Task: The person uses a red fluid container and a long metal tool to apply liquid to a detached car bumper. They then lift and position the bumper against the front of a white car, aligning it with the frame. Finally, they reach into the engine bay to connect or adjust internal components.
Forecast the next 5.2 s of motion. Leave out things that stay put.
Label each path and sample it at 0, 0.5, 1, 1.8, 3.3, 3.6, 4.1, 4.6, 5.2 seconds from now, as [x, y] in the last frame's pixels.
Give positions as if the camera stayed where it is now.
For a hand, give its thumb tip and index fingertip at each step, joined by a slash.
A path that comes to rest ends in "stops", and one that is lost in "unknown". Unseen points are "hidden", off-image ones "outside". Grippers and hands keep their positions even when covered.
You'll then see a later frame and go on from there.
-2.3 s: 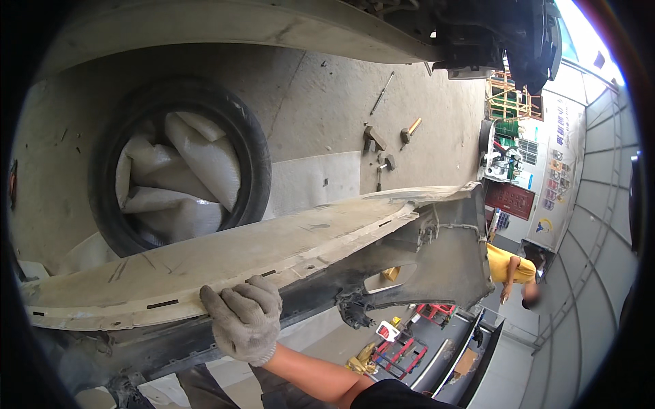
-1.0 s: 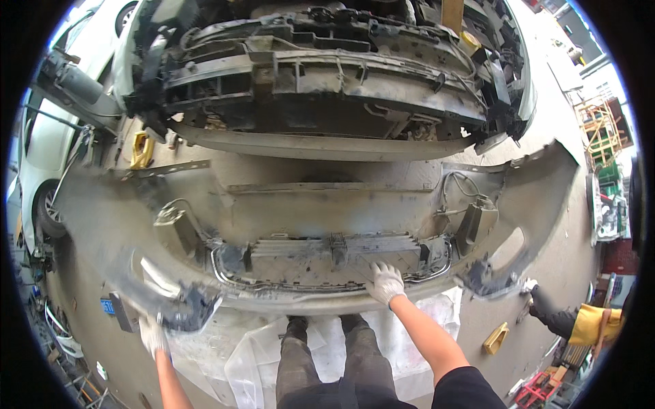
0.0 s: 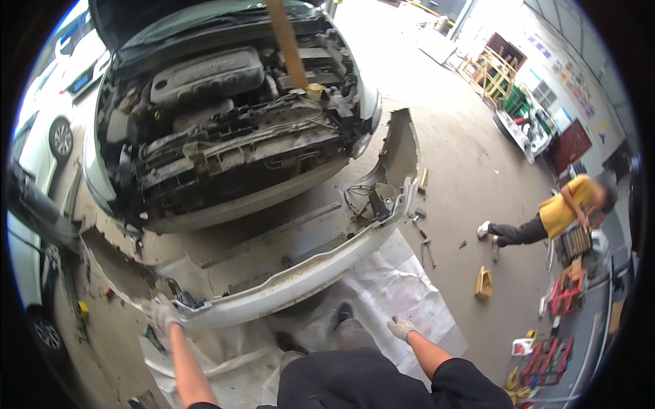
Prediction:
white car front bumper: [281, 266] [304, 253] [361, 235] [375, 172] [393, 138] [394, 133] [392, 122] stops
grey wiring plug with purple face: hidden hidden hidden hidden hidden hidden hidden [349, 178] [344, 166]
left hand: [160, 295]/[142, 299] [316, 313]/[304, 307] [408, 207]/[400, 207] [407, 140]/[395, 139] [413, 132]/[409, 133] [412, 136]/[412, 141] [407, 127]/[408, 129] [409, 130]/[406, 132] [383, 146]/[378, 149]
right hand: [389, 322]/[394, 317] [410, 330]/[410, 332] [455, 267]/[451, 272] [466, 225]/[464, 228] [365, 151]/[366, 155] [348, 192]/[345, 195] [344, 199]/[343, 205] [363, 175]/[361, 179] [368, 167]/[365, 172]

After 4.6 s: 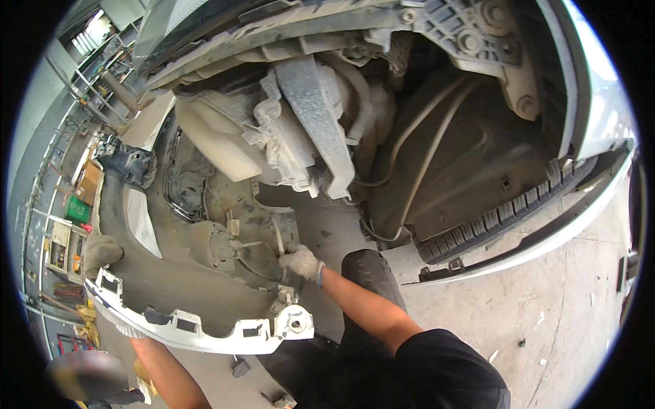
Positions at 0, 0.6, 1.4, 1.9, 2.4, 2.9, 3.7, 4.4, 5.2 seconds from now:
grey wiring plug with purple face: [274, 217] [297, 208] [302, 209] [305, 215] [310, 199] stops
left hand: [107, 260]/[113, 246] [320, 337]/[314, 316] [302, 216]/[304, 215] [300, 220]/[299, 215] [305, 211]/[300, 203] [301, 207]/[290, 201] [301, 208]/[292, 200] [303, 207]/[292, 200] [312, 206]/[294, 192]
right hand: [279, 258]/[280, 257] [284, 272]/[283, 264] [329, 211]/[327, 205] [317, 189]/[324, 185] [326, 190]/[323, 181] [319, 197]/[321, 187] [320, 201]/[318, 188] [315, 201]/[314, 189] [320, 183]/[317, 171]

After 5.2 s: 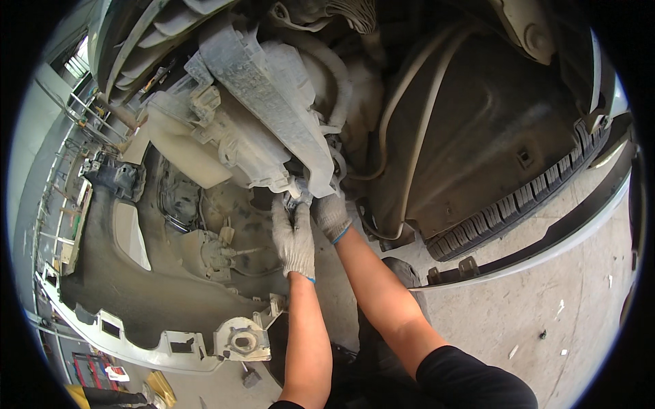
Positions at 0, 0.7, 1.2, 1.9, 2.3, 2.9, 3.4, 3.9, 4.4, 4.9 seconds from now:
grey wiring plug with purple face: [297, 197] [299, 201] [300, 203] [299, 204] [281, 220] [263, 205] [251, 205] [258, 212] [283, 227] [277, 238]
left hand: [303, 206]/[283, 192] [315, 205]/[292, 192] [312, 209]/[290, 193] [311, 213]/[288, 200] [290, 226]/[267, 221] [273, 209]/[256, 208] [272, 205]/[254, 203] [275, 213]/[256, 208] [258, 230]/[267, 224] [254, 234]/[267, 231]
right hand: [313, 180]/[309, 167] [301, 186]/[297, 167] [299, 190]/[301, 165] [301, 184]/[303, 164] [314, 171]/[310, 161] [316, 181]/[317, 170] [314, 179]/[314, 164] [309, 179]/[310, 162] stops

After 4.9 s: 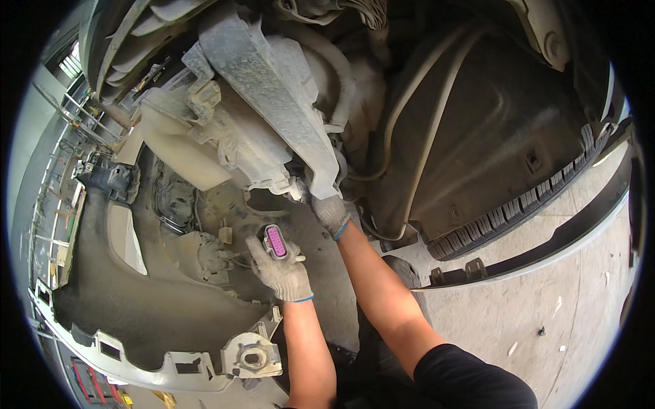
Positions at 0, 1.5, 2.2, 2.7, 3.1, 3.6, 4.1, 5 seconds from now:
grey wiring plug with purple face: [274, 241] [277, 202] [280, 207] [259, 213] [256, 212] [264, 212] [264, 214] [293, 222]
left hand: [251, 239]/[263, 234] [267, 205]/[257, 204] [268, 225]/[258, 219] [269, 225]/[256, 218] [252, 229]/[235, 221] [260, 225]/[249, 217] [258, 228]/[249, 218] [284, 233]/[275, 219]
right hand: [304, 178]/[307, 161] [305, 181]/[312, 161] [298, 182]/[294, 166] [303, 184]/[301, 170] [317, 173]/[307, 161] [317, 177]/[306, 166] [308, 177]/[305, 162] [302, 179]/[304, 163]

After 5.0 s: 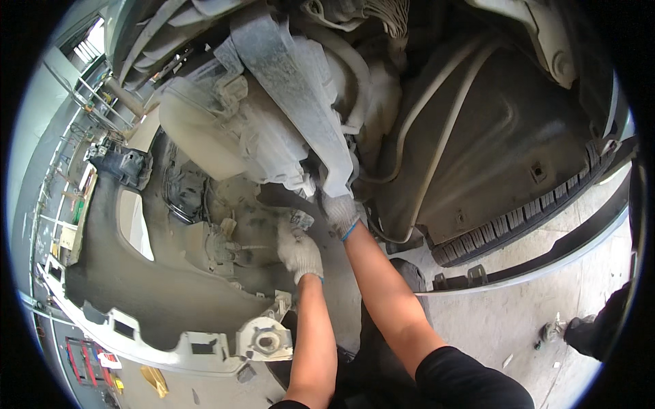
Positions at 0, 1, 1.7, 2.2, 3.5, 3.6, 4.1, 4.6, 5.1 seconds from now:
grey wiring plug with purple face: [300, 220] [298, 204] [305, 204] [305, 204] [303, 197] [303, 197] [303, 198] hidden hidden
left hand: [291, 230]/[283, 216] [287, 218]/[278, 200] [313, 214]/[288, 198] [313, 213]/[291, 195] [304, 201]/[303, 199] [301, 202]/[305, 200] [289, 210]/[297, 208] [296, 187]/[297, 175] [294, 184]/[292, 174]
right hand: [312, 179]/[314, 162] [312, 174]/[312, 159] [313, 174]/[307, 160] [309, 175]/[303, 160] [313, 182]/[313, 172] [314, 183]/[315, 173] [292, 203]/[306, 182] [302, 196]/[298, 184] [298, 187]/[304, 168]

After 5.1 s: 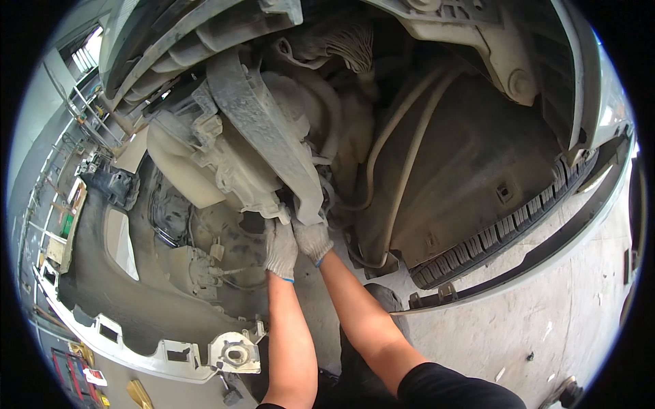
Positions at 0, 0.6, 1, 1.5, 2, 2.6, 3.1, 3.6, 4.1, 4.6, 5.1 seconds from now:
left hand: [280, 209]/[279, 199] [285, 206]/[285, 197] [287, 225]/[291, 222] [311, 240]/[293, 224] [315, 233]/[303, 220] [302, 223]/[302, 223] [295, 218]/[297, 215] [299, 222]/[296, 219] [278, 214]/[296, 222] [282, 213]/[296, 224] [308, 244]/[292, 226]
right hand: [285, 212]/[290, 194] [296, 208]/[297, 193] [289, 222]/[290, 212] [304, 213]/[299, 200] [300, 229]/[298, 204] [298, 218]/[297, 197] [296, 239]/[297, 199] [298, 235]/[298, 198] [294, 221]/[295, 196] [293, 233]/[294, 199] [296, 216]/[290, 193]

